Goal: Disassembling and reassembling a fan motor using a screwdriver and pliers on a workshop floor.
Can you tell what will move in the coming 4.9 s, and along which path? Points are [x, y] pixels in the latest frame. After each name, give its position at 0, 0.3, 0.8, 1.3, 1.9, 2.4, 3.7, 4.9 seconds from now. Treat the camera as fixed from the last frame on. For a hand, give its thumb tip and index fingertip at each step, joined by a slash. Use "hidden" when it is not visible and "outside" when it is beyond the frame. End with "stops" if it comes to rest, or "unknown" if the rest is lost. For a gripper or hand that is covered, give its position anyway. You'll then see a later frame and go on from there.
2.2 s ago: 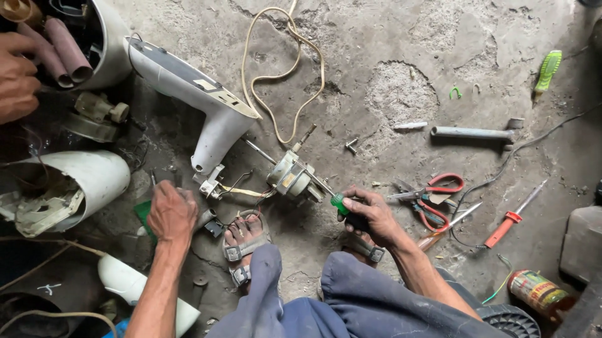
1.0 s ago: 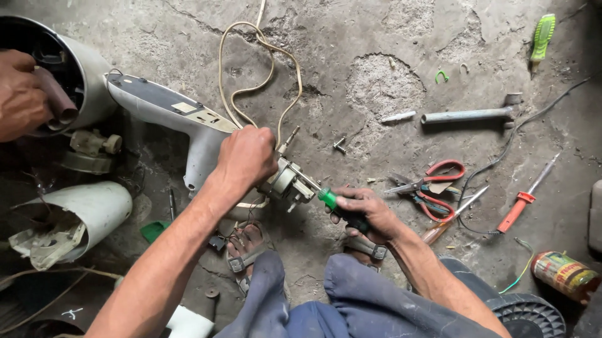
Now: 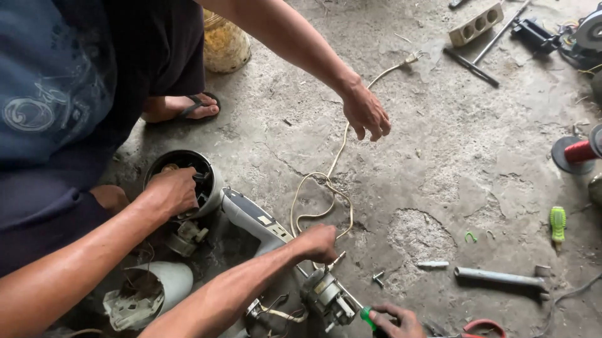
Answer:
green and black screwdriver: [368, 315] [370, 333] outside outside outside outside outside outside
fan motor body with stator: [321, 289] [321, 289] [349, 330] [337, 320] [341, 327] [342, 327] stops
motor end cover with gearbox: [336, 306] [336, 306] outside [353, 337] outside outside [353, 336] [358, 334]
left hand: [321, 254]/[322, 257] [330, 268]/[329, 269] [332, 303]/[322, 298] outside [346, 304]/[344, 303] [343, 310]/[348, 306] stops
right hand: [372, 317]/[370, 313] outside/[369, 319] outside outside outside outside outside/[354, 316] [374, 331]/[374, 331]

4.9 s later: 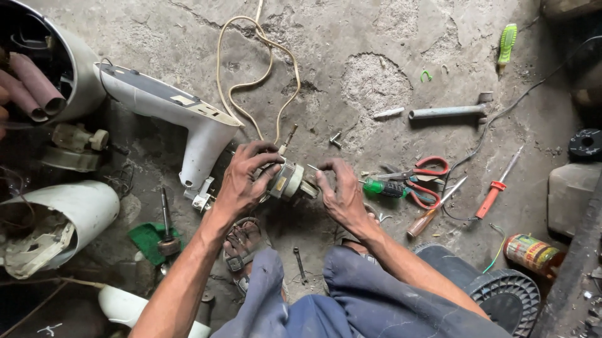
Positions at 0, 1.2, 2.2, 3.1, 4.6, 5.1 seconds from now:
green and black screwdriver: [374, 187] [374, 187] [374, 187] [374, 187] [325, 200] [317, 217]
fan motor body with stator: [283, 179] [284, 176] [284, 176] [284, 176] [280, 166] [281, 166]
motor end cover with gearbox: [299, 184] [303, 188] [303, 188] [303, 188] [301, 169] [300, 173]
long motor bolt: [313, 168] hidden [296, 185] [306, 178] [329, 130] [329, 130]
left hand: [281, 165]/[284, 161] [290, 184]/[293, 179] [298, 188]/[297, 180] [303, 197]/[301, 185] [275, 136]/[283, 147] [290, 149]/[285, 152]
right hand: [317, 171]/[317, 170] [305, 185]/[307, 177] [306, 177]/[309, 190] [314, 172]/[317, 184] [328, 210]/[325, 190] [322, 207]/[316, 218]

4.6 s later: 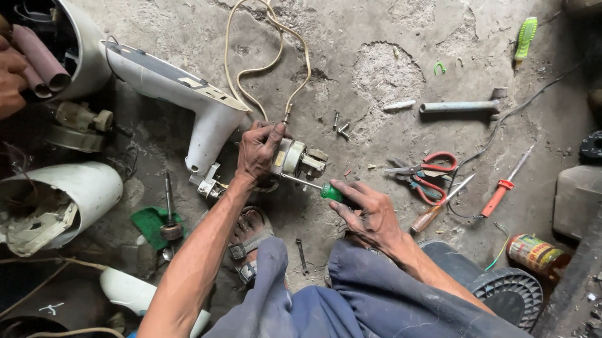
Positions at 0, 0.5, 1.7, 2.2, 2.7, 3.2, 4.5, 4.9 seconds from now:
green and black screwdriver: [330, 192] [321, 208] [332, 205] [331, 209] [326, 208] [325, 209] [330, 210] [355, 207]
fan motor body with stator: [286, 156] [287, 156] [286, 164] [287, 168] [288, 165] [288, 167] stops
motor end cover with gearbox: [307, 160] [305, 165] [309, 170] [308, 175] [308, 172] [308, 174] stops
left hand: [282, 125]/[288, 137] [296, 139]/[290, 142] [276, 178]/[273, 172] [280, 180]/[273, 167] [281, 174]/[271, 162] [277, 180]/[273, 171] [267, 189]/[278, 179] [267, 185]/[272, 178]
right hand: [332, 203]/[330, 182] [326, 199]/[320, 211] [325, 213]/[340, 202] [326, 215]/[339, 207] [328, 205]/[338, 209] [330, 207]/[339, 215] [325, 217]/[339, 210] [356, 209]/[359, 203]

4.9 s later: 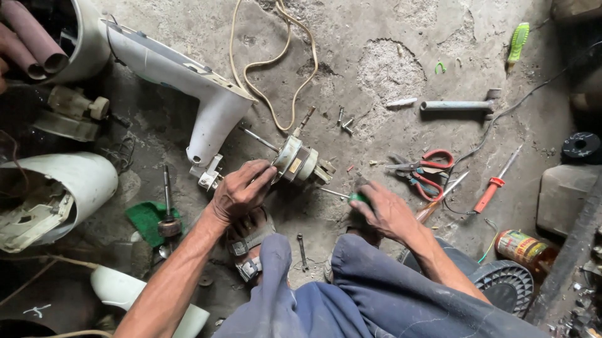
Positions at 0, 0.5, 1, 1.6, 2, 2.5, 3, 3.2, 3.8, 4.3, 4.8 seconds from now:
green and black screwdriver: [357, 198] [365, 146] stops
motor end cover with gearbox: [313, 167] [306, 163] [310, 168] [308, 165] [308, 165] [308, 165] [308, 165] [308, 165] [308, 165] [305, 165] [295, 163]
long motor bolt: hidden hidden [298, 186] [290, 183] [289, 193] [287, 192] [289, 190] [289, 192] [297, 192] [349, 133] [349, 133]
left hand: [269, 175]/[273, 169] [274, 182]/[275, 180] [267, 176]/[267, 173] [290, 189]/[288, 184] [290, 194]/[287, 187] [281, 192]/[283, 189] [283, 192]/[287, 190] [286, 192]/[288, 189] [298, 199]/[300, 192] [265, 187]/[298, 141] [265, 171]/[288, 145]
right hand: [355, 202]/[358, 197] [291, 185]/[291, 181] [305, 185]/[308, 186] [305, 182]/[302, 179] [302, 192]/[297, 188] [301, 189]/[299, 184] [306, 185]/[300, 182] [309, 187]/[301, 187] [309, 182]/[311, 192] [292, 191]/[308, 141] [284, 185]/[299, 142]

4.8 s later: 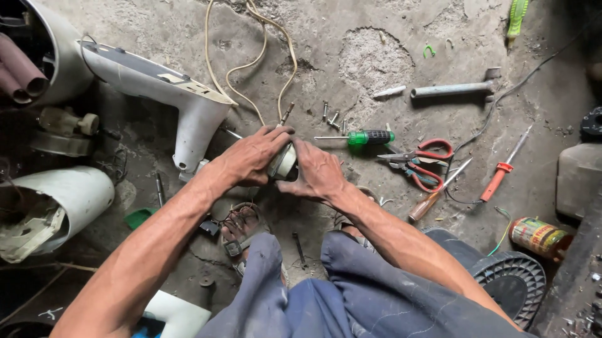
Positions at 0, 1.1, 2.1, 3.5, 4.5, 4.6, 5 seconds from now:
fan motor body with stator: [279, 159] [278, 157] [277, 187] [283, 171] [261, 137] stops
motor end cover with gearbox: [289, 163] [339, 184] [376, 171] stops
rotor with long steel shaft: hidden hidden hidden hidden [208, 212] [208, 213] [233, 229]
left hand: [260, 173]/[281, 145] [262, 173]/[281, 143] [260, 216]/[244, 175] [283, 184]/[285, 153] [230, 232]/[198, 196] [227, 231]/[199, 200] [241, 236]/[230, 222]
right hand: [280, 186]/[293, 140] [332, 198]/[347, 159] [285, 212]/[274, 168] [280, 190]/[267, 135] [295, 163]/[284, 156] [295, 176]/[276, 175] [259, 217]/[249, 212]

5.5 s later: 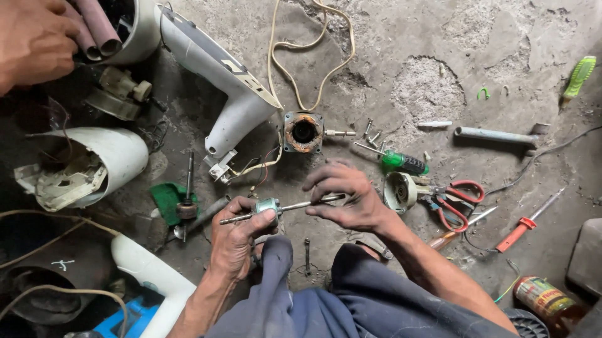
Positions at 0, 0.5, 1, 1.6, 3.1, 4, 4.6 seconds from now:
green and black screwdriver: [393, 159] [393, 159] [393, 159] [393, 159] [393, 159] [394, 195] [372, 222]
motor end cover with gearbox: [404, 191] [404, 191] [404, 191] [404, 191] [357, 232] [320, 191] [319, 198]
rotor with long steel shaft: [268, 209] [270, 214] [277, 212] [310, 191] [312, 182] hidden hidden
left hand: [268, 217]/[259, 209] [275, 214]/[266, 214] [271, 215]/[266, 210] [312, 196]/[293, 185] [362, 269]/[374, 194] [307, 158]/[328, 165] [311, 170]/[324, 170]
right hand: [309, 216]/[317, 209] [318, 212]/[311, 209] [324, 216]/[322, 204] [481, 317]/[480, 314] [374, 209]/[362, 208] [401, 209]/[395, 189] [381, 242]/[376, 214]

